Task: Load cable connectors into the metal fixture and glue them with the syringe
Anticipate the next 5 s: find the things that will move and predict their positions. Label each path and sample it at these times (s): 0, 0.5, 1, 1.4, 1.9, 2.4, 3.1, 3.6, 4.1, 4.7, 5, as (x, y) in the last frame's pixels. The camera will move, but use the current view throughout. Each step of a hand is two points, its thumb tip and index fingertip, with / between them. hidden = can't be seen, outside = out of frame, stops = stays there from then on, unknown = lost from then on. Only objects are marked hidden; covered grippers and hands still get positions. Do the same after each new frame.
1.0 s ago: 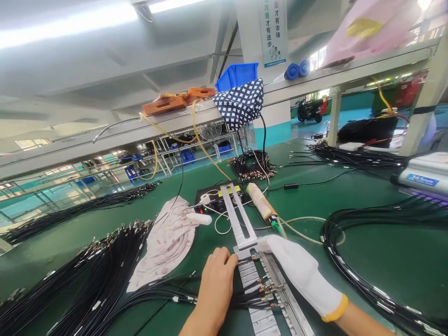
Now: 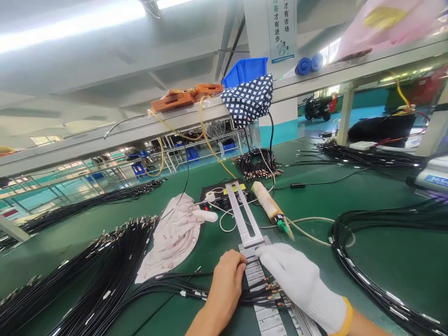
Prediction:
left hand: (241, 263)/(247, 270) (238, 271)/(248, 272) (238, 274)/(251, 273) (240, 284)/(241, 292) (241, 268)/(245, 276) (238, 265)/(243, 273) (241, 270)/(246, 278) (243, 272)/(250, 276) (239, 286)/(254, 280) (242, 295)/(245, 299) (242, 301)/(243, 305)
right hand: (264, 256)/(255, 259) (253, 284)/(249, 270) (261, 264)/(253, 269) (276, 232)/(262, 244) (276, 234)/(263, 243) (274, 237)/(261, 247) (272, 241)/(262, 249) (257, 286)/(251, 279) (254, 286)/(250, 282) (279, 233)/(263, 247) (279, 233)/(263, 247)

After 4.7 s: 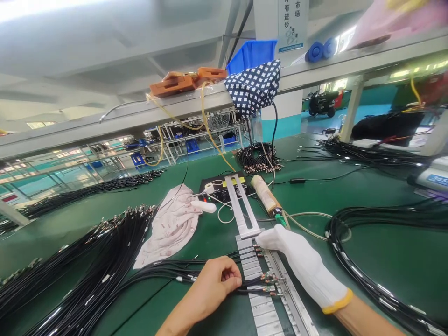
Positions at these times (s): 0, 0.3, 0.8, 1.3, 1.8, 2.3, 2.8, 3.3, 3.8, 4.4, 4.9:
left hand: (237, 282)/(240, 286) (237, 287)/(238, 291) (243, 279)/(242, 281) (236, 312)/(238, 295) (235, 275)/(237, 277) (242, 266)/(244, 271) (238, 263)/(238, 271) (239, 261)/(240, 268) (238, 262)/(237, 273) (235, 263)/(238, 274) (239, 266)/(242, 277)
right hand: (277, 225)/(260, 238) (276, 225)/(259, 238) (276, 226)/(260, 239) (274, 230)/(261, 243) (276, 227)/(261, 243) (278, 231)/(268, 245) (280, 227)/(265, 242) (277, 228)/(263, 244) (274, 228)/(264, 243) (276, 227)/(264, 242) (271, 232)/(262, 247)

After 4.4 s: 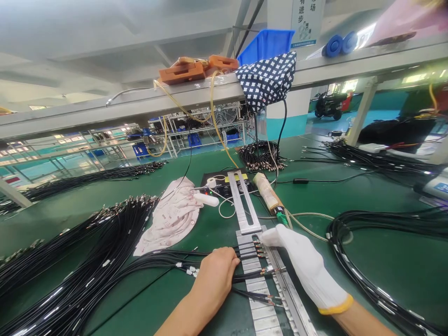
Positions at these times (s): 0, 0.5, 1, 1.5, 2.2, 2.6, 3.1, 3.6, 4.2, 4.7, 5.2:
left hand: (232, 258)/(235, 268) (236, 261)/(238, 271) (237, 261)/(239, 271) (237, 262)/(240, 269) (239, 266)/(245, 269) (238, 265)/(248, 266) (241, 284)/(241, 282) (239, 265)/(241, 272) (237, 259)/(240, 272) (238, 262)/(241, 273) (235, 266)/(241, 271)
right hand: (278, 225)/(263, 239) (272, 229)/(261, 243) (258, 259)/(253, 268) (254, 267)/(254, 269) (251, 272)/(256, 273) (264, 247)/(255, 255) (284, 223)/(263, 236) (281, 226)/(264, 238) (279, 225)/(264, 237) (280, 227)/(265, 241) (279, 228)/(264, 242)

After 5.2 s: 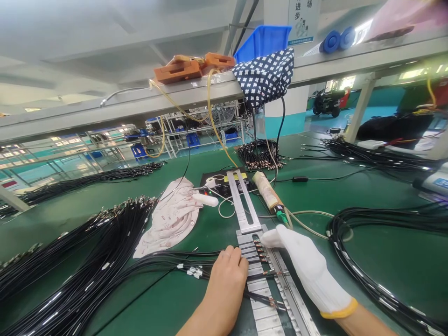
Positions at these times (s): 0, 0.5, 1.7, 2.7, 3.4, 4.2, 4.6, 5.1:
left hand: (236, 266)/(242, 271) (243, 268)/(249, 270) (235, 291)/(241, 294) (234, 262)/(235, 277) (227, 261)/(231, 273) (233, 262)/(236, 278) (235, 265)/(240, 278) (238, 269)/(249, 275)
right hand: (279, 227)/(264, 241) (265, 249)/(258, 263) (283, 223)/(266, 239) (279, 224)/(265, 240) (280, 223)/(265, 240) (280, 225)/(268, 245) (275, 236)/(264, 249) (262, 277)/(262, 283)

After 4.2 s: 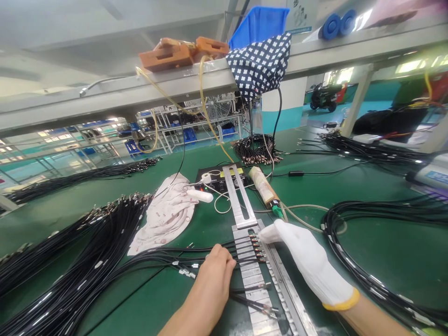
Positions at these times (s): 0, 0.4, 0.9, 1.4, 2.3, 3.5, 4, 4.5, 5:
left hand: (228, 257)/(231, 273) (230, 260)/(235, 272) (233, 264)/(244, 269) (237, 289)/(243, 278) (225, 275)/(244, 268) (231, 265)/(236, 273) (235, 269)/(241, 279) (239, 273)/(247, 279) (237, 279)/(247, 279)
right hand: (274, 220)/(262, 239) (270, 230)/(259, 244) (256, 271)/(257, 276) (254, 281)/(254, 279) (255, 252)/(259, 269) (274, 225)/(262, 241) (270, 227)/(261, 241) (256, 281)/(258, 288) (252, 292)/(257, 293)

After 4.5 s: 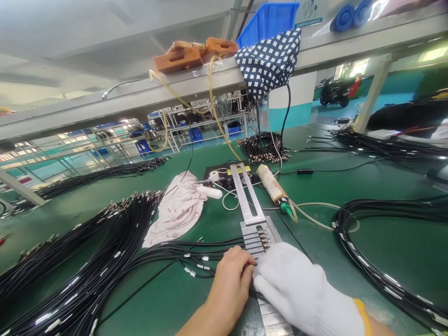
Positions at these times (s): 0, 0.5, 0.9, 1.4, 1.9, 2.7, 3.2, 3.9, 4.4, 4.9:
left hand: (247, 267)/(255, 274) (246, 273)/(255, 274) (244, 283)/(257, 275) (238, 293)/(246, 300) (244, 268)/(251, 276) (243, 268)/(250, 276) (245, 269)/(253, 279) (248, 270)/(258, 280) (246, 276)/(253, 283) (248, 279)/(258, 278)
right hand: (264, 275)/(267, 282) (261, 286)/(266, 287) (265, 280)/(264, 280) (276, 226)/(271, 238) (278, 224)/(272, 236) (276, 230)/(277, 246) (273, 234)/(271, 248) (266, 281)/(270, 289) (266, 292)/(265, 291) (267, 288)/(267, 290)

